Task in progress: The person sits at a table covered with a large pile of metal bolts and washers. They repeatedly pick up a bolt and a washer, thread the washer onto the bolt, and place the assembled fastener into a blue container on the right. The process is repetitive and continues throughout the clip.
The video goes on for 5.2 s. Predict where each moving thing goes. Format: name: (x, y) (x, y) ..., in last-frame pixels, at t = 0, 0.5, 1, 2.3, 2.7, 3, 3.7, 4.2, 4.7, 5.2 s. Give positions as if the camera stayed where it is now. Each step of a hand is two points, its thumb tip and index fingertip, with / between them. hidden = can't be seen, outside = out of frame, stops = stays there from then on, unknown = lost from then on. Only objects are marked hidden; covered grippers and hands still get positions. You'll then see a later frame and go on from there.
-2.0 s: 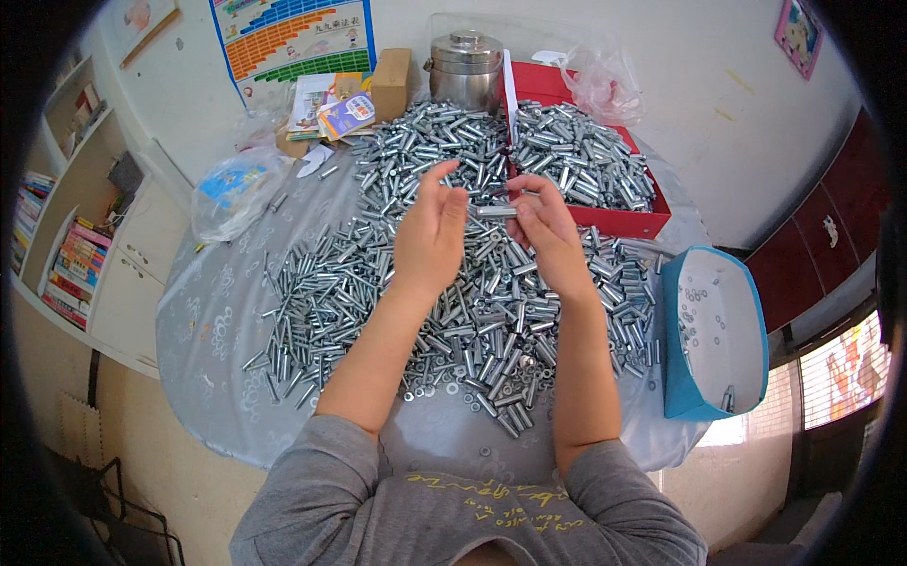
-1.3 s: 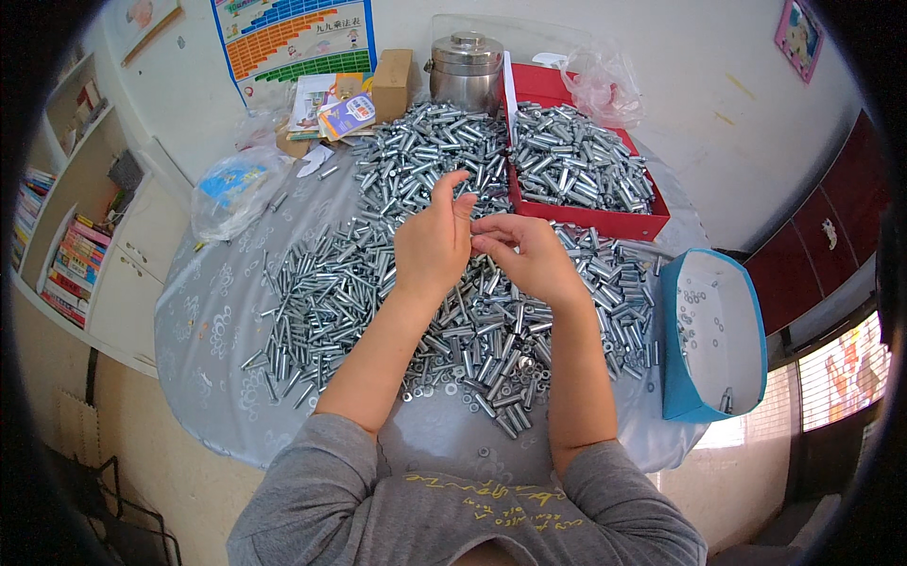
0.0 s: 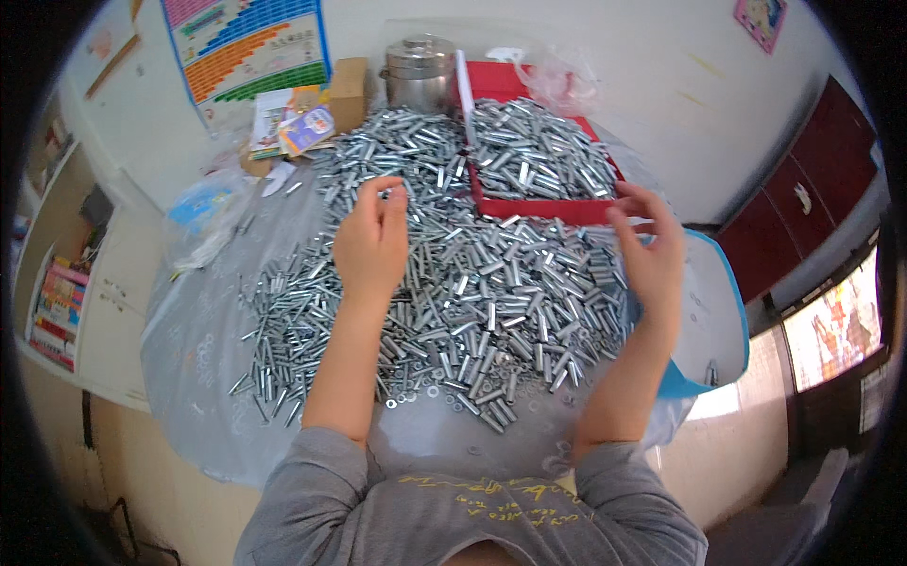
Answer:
silver sleeve bolt: hidden hidden (660, 307) (468, 258) (476, 234) (476, 234) (475, 233) (465, 241) (465, 222) (461, 218)
left hand: (401, 191)/(395, 185) (417, 202)/(419, 195) (419, 202)/(423, 194) (513, 295)/(441, 176) (511, 259)/(457, 174) (530, 257)/(486, 168) (500, 244)/(474, 181) (475, 214)/(458, 180) (466, 205)/(455, 187) (464, 198)/(449, 189)
right hand: (613, 214)/(623, 188) (664, 357)/(678, 347) (654, 314)/(662, 307) (471, 222)/(464, 238) (493, 214)/(484, 201) (504, 214)/(490, 226) (483, 214)/(470, 198) (475, 221)/(457, 208) (469, 209)/(448, 207) (467, 215)/(453, 202)

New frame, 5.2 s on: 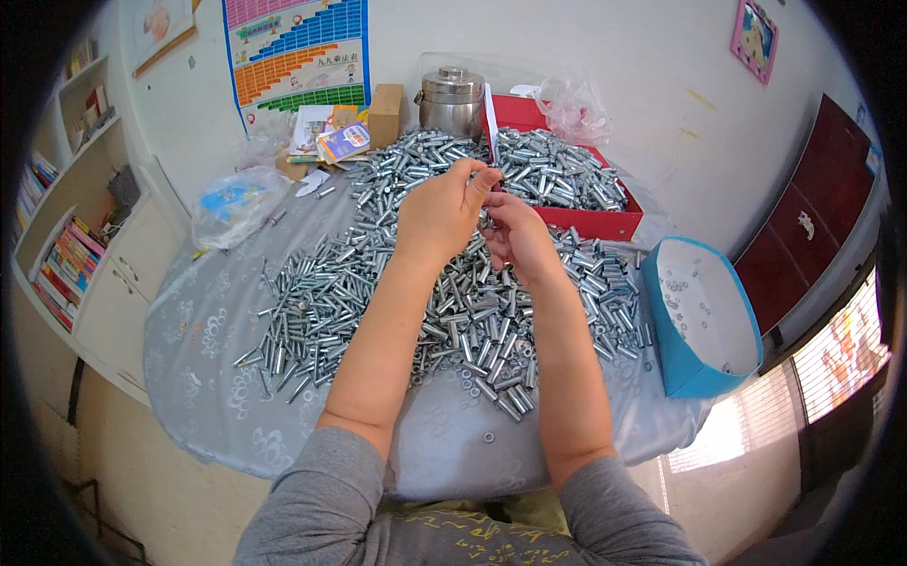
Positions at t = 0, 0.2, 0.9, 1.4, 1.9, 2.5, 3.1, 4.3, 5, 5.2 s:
silver sleeve bolt: (490, 201) (490, 204) (502, 209) (504, 204) (501, 233) hidden hidden hidden hidden hidden
silver sleeve bolt: hidden hidden hidden hidden hidden hidden hidden (521, 179) (511, 192) (512, 196)
left hand: (497, 171)/(482, 176) (496, 173)/(481, 178) (502, 177)/(491, 181) (501, 174)/(484, 182) (493, 181)/(468, 194) (499, 197)/(462, 207) (505, 208)/(472, 215) (497, 173)/(502, 174) (513, 201)/(505, 197) (542, 223)/(509, 184)
right hand: (496, 200)/(482, 195) (495, 206)/(476, 206) (504, 203)/(490, 198) (508, 205)/(513, 207) (503, 222)/(502, 232) (681, 320)/(688, 317) (671, 347)/(679, 345) (532, 186)/(523, 179) (518, 188)/(512, 198) (521, 191)/(514, 201)

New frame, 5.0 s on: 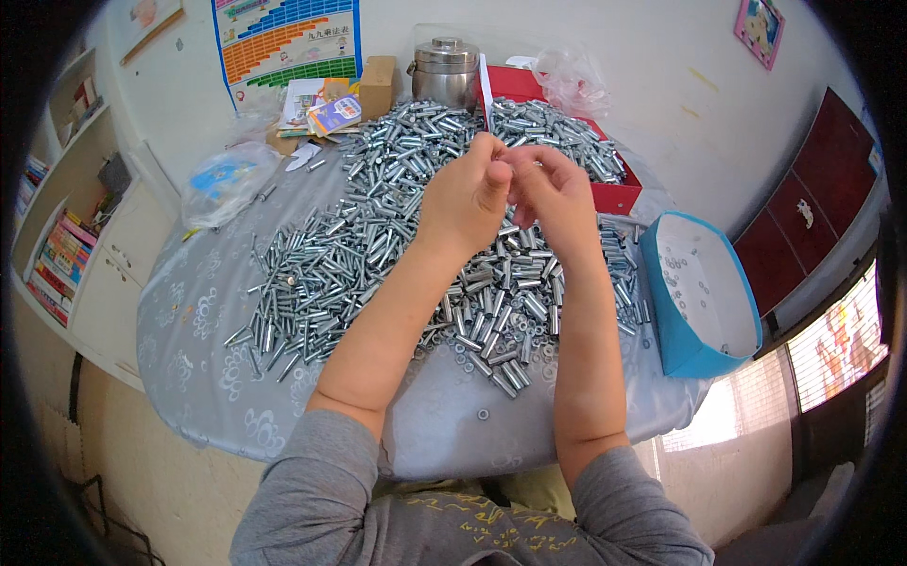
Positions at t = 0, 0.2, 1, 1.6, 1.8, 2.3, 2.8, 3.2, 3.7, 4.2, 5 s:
silver sleeve bolt: (507, 158) (508, 162) (514, 182) (512, 180) hidden hidden hidden hidden (517, 207) (514, 208) hidden
left hand: (509, 165)/(500, 165) (540, 189)/(505, 151) (567, 221)/(500, 122) (543, 185)/(511, 129) (546, 186)/(510, 133) (536, 168)/(507, 147) (530, 163)/(504, 150) (525, 161)/(491, 149) (535, 171)/(486, 157) (532, 173)/(485, 156) (532, 171)/(492, 151)
right hand: (514, 155)/(508, 165) (518, 157)/(510, 168) (525, 164)/(517, 192) (526, 170)/(518, 175) (519, 170)/(510, 178) (515, 179)/(510, 182) (529, 169)/(512, 174) (513, 180)/(498, 182) (511, 178)/(496, 195) (514, 179)/(495, 195) (514, 177)/(503, 191)

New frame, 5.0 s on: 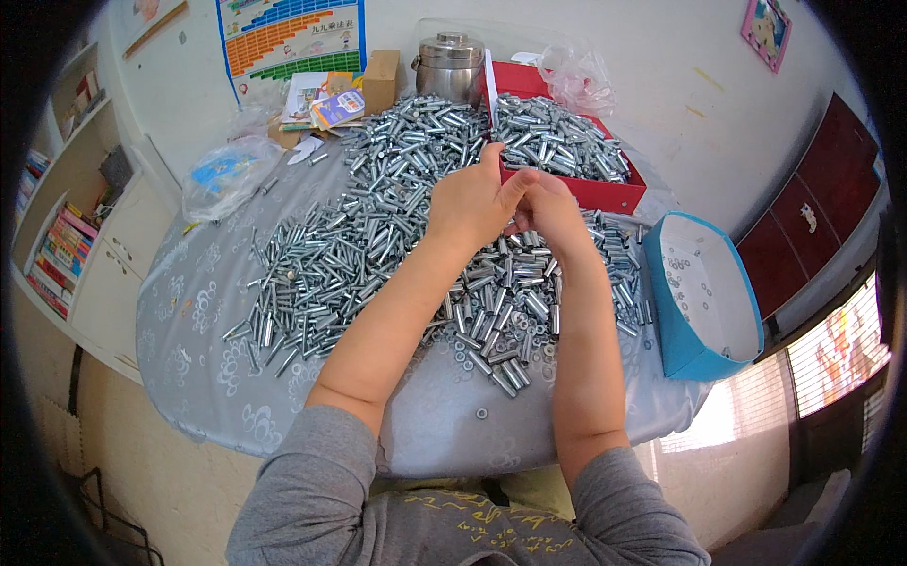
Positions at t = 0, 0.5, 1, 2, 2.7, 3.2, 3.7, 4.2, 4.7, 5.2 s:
silver sleeve bolt: hidden hidden hidden hidden hidden (693, 282) (539, 156) (460, 163) (490, 186) (497, 176)
left hand: (535, 168)/(494, 147) (534, 167)/(495, 142) (540, 175)/(499, 147) (498, 168)/(451, 183) (511, 153)/(509, 165) (495, 181)/(502, 181) (533, 182)/(504, 143) (447, 204)/(474, 159) (494, 196)/(479, 204) (516, 205)/(476, 201)
right hand: (517, 174)/(505, 188) (504, 184)/(499, 193) (527, 181)/(524, 193) (548, 209)/(557, 186) (669, 307)/(682, 322) (683, 283)/(689, 285) (556, 164)/(537, 154) (468, 183)/(465, 182) (507, 177)/(508, 182) (505, 183)/(505, 180)

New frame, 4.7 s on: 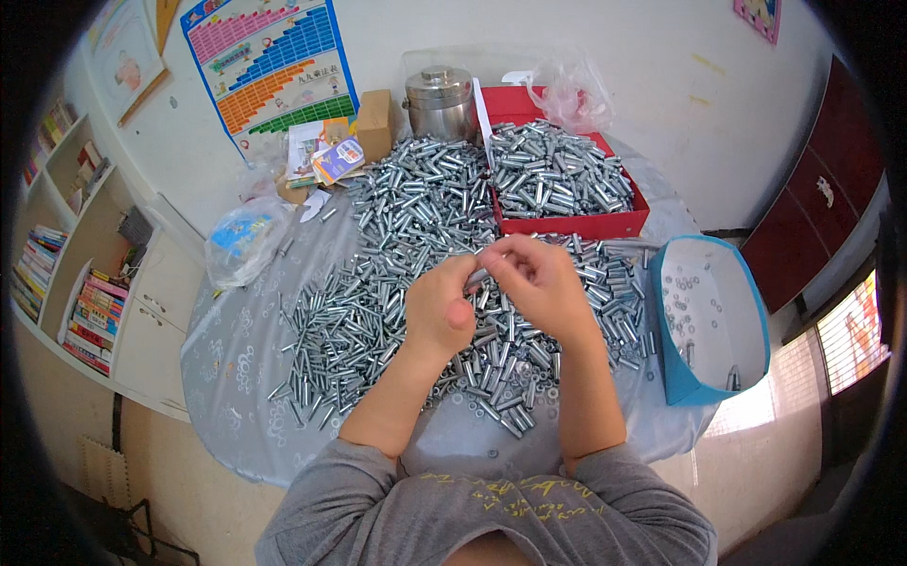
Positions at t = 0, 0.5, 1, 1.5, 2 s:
left hand: (471, 307)/(473, 279) (493, 308)/(470, 276) (505, 300)/(476, 278) (509, 295)/(473, 273) (502, 290)/(467, 272)

